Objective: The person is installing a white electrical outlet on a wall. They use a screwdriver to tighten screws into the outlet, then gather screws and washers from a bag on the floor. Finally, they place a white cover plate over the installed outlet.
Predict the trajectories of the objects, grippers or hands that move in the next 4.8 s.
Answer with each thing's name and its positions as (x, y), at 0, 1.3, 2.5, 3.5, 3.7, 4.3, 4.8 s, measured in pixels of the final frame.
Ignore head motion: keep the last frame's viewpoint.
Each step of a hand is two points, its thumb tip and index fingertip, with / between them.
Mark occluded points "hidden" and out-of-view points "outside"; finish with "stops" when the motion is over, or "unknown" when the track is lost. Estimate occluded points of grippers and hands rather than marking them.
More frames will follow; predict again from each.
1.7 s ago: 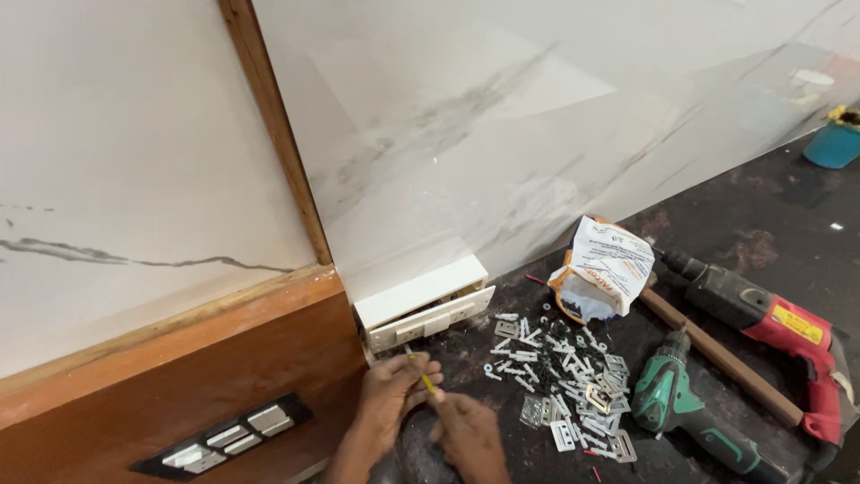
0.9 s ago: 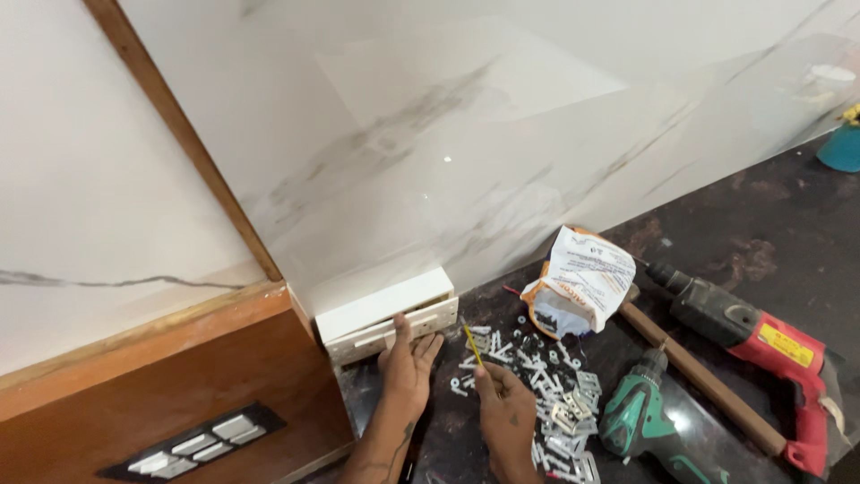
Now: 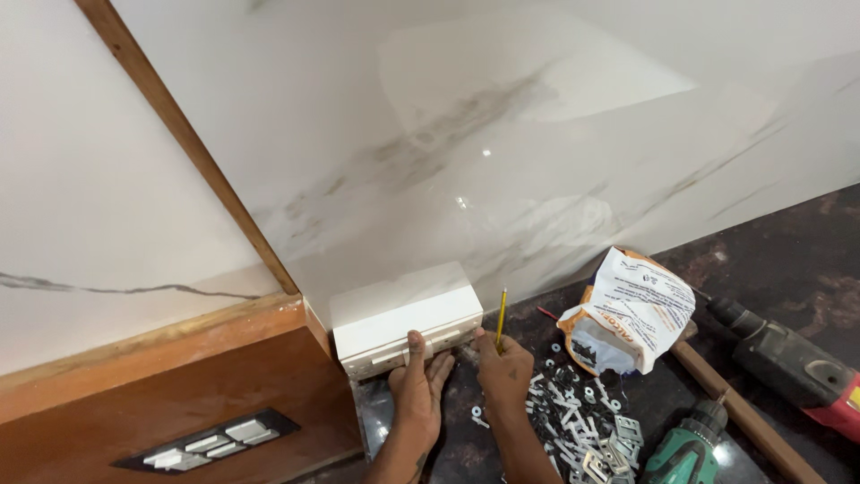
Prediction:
yellow screwdriver: (500, 327) (496, 347) (486, 405) (491, 403) (490, 398) stops
white switch and socket cover plate: (413, 348) (405, 353) (401, 366) stops
left hand: (413, 337)/(426, 340) (408, 334)/(419, 340) (470, 369)/(474, 355) (473, 364)/(473, 352) (475, 366)/(475, 353) (481, 377)/(491, 388) (480, 376)/(487, 380)
right hand: (480, 330)/(474, 345) (481, 349)/(470, 363) (492, 424)/(488, 423) (490, 422)/(493, 421) (499, 412)/(493, 420) (500, 409)/(486, 428) (499, 407)/(485, 428)

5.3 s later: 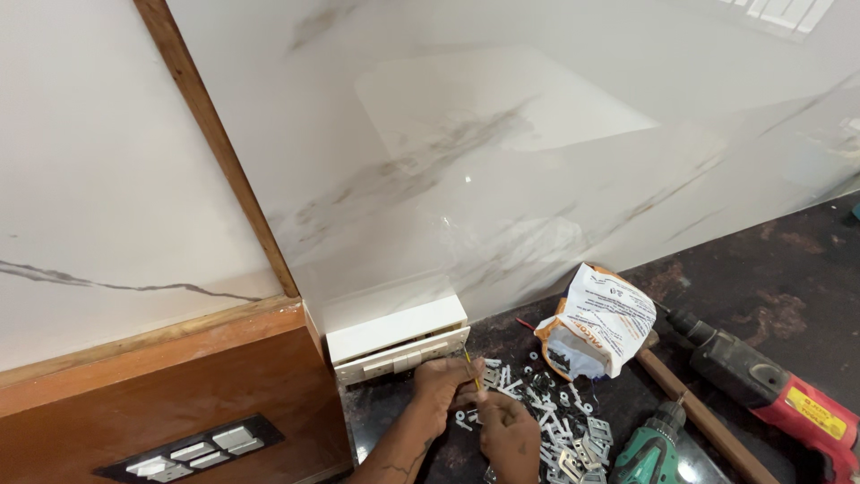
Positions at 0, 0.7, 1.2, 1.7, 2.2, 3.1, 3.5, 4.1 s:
left hand: (478, 362)/(480, 370) (474, 364)/(485, 372) (474, 365)/(480, 367) (476, 361)/(479, 366) (472, 360)/(477, 368) (465, 361)/(468, 366) (419, 342)/(425, 352) (417, 344)/(423, 360)

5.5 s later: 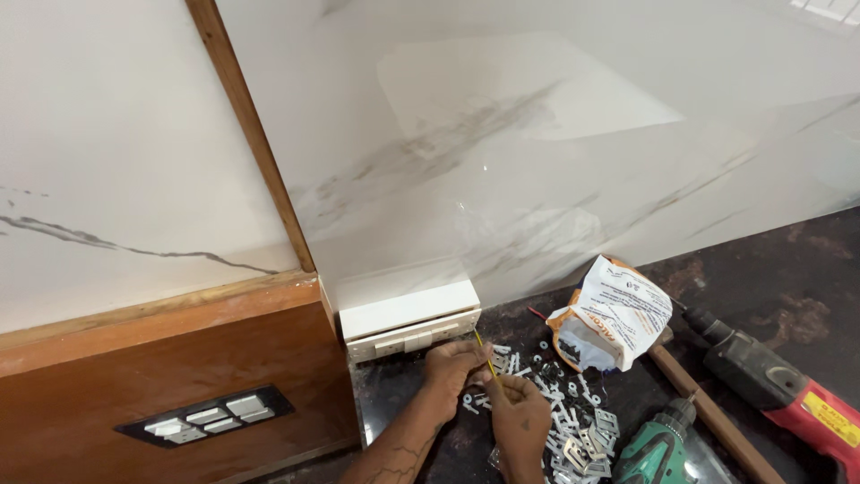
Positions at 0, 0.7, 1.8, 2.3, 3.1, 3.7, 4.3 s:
yellow screwdriver: (488, 362) (486, 365) (492, 365) (483, 365) (475, 368) (469, 366) (467, 358)
white switch and socket cover plate: (413, 337) (411, 340) (413, 340) (405, 341) (395, 345) (388, 345) (387, 339)
left hand: (486, 346)/(488, 349) (423, 328)/(420, 340) (412, 324)/(403, 326) (404, 323)/(400, 329) (394, 326)/(383, 330) (388, 326)/(381, 327) (389, 320)/(384, 324)
right hand: (494, 374)/(496, 382) (487, 376)/(489, 384) (499, 374)/(496, 384) (493, 373)/(482, 392) (485, 376)/(477, 389) (479, 372)/(468, 394) (471, 374)/(477, 377)

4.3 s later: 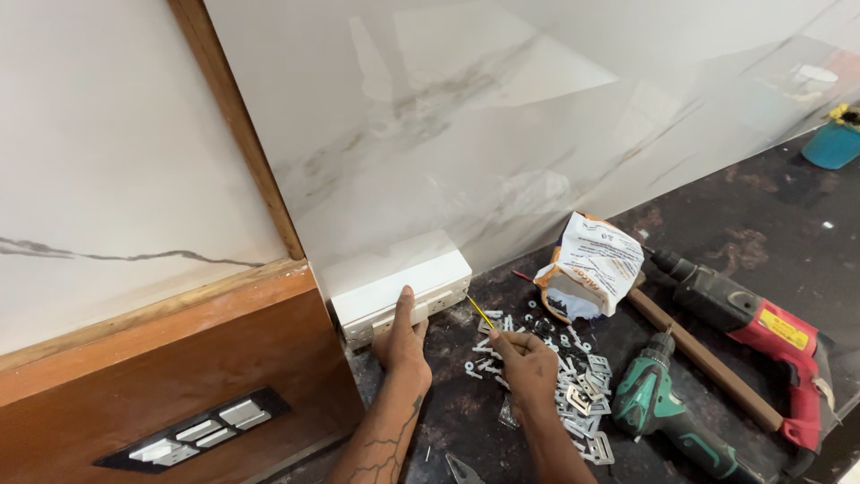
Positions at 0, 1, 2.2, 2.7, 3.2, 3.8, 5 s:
left hand: (409, 293)/(398, 301) (408, 291)/(397, 301) (364, 315)/(378, 324) (361, 312)/(376, 325) (364, 308)/(375, 318) stops

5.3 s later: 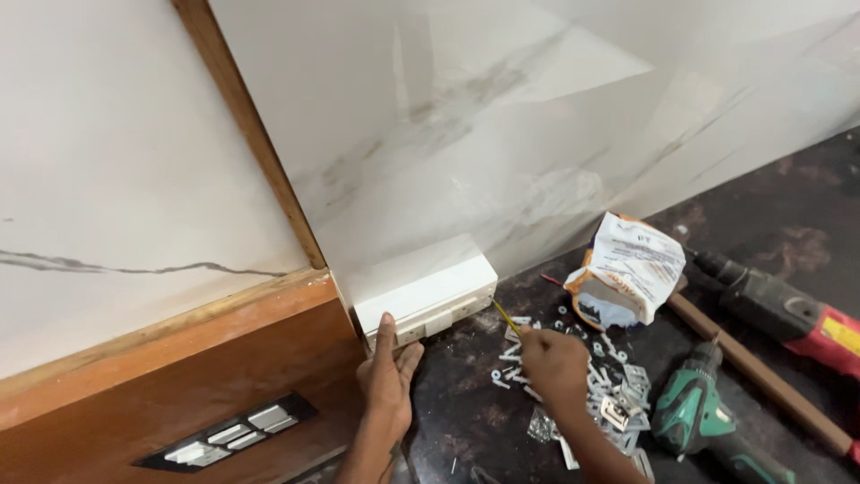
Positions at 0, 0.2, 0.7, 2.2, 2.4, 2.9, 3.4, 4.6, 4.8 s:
yellow screwdriver: (512, 324) (512, 325) (513, 325) (391, 390) (386, 387) (386, 384) (389, 383) (394, 388) (398, 411)
left hand: (387, 321)/(398, 330) (389, 320)/(399, 326) (388, 321)/(404, 328) (376, 359)/(384, 344) (376, 357)/(383, 343) (376, 356)/(383, 341) (378, 355)/(385, 343) (389, 366)/(397, 372) (387, 364)/(396, 370)
right hand: (527, 331)/(532, 351) (525, 332)/(528, 342) (522, 334)/(525, 339) (386, 403)/(395, 385) (382, 401)/(392, 382) (381, 401)/(392, 385) (391, 399)/(399, 389) (404, 404)/(404, 416) (405, 400)/(394, 425)

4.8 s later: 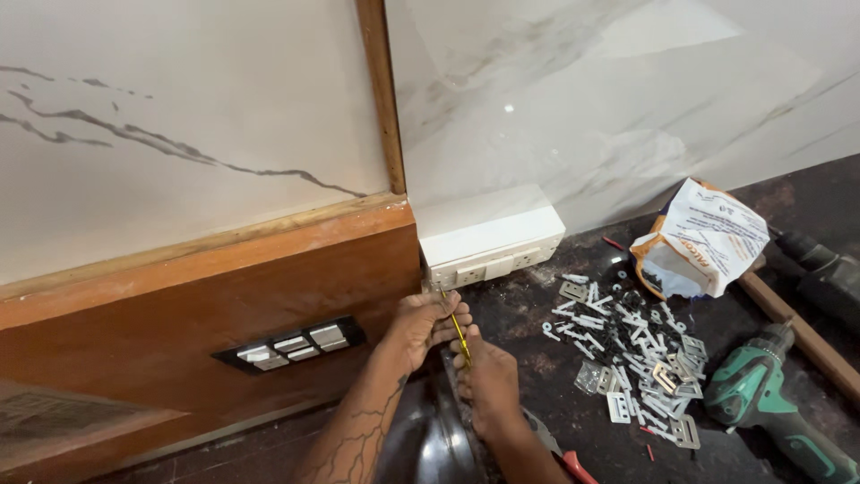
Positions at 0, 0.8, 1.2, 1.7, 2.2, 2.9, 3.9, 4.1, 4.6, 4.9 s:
yellow screwdriver: (461, 339) (465, 332) (448, 324) (444, 326) (443, 321) (462, 344) (574, 276) (584, 277) (585, 282) (585, 284)
white switch and socket cover plate: (494, 266) (494, 266) (494, 266) (494, 266) (494, 266) (491, 265) (480, 267) stops
left hand: (455, 294)/(460, 302) (460, 293)/(463, 302) (450, 294)/(454, 305) (445, 298)/(448, 306) (445, 294)/(448, 302) (434, 264)/(445, 279) (542, 222)/(540, 237) stops
right hand: (469, 329)/(455, 351) (469, 328)/(459, 341) (455, 335)/(450, 344) (449, 341)/(454, 352) (452, 330)/(448, 347) (477, 348)/(461, 366) (579, 291)/(580, 291) (584, 291)/(595, 289) stops

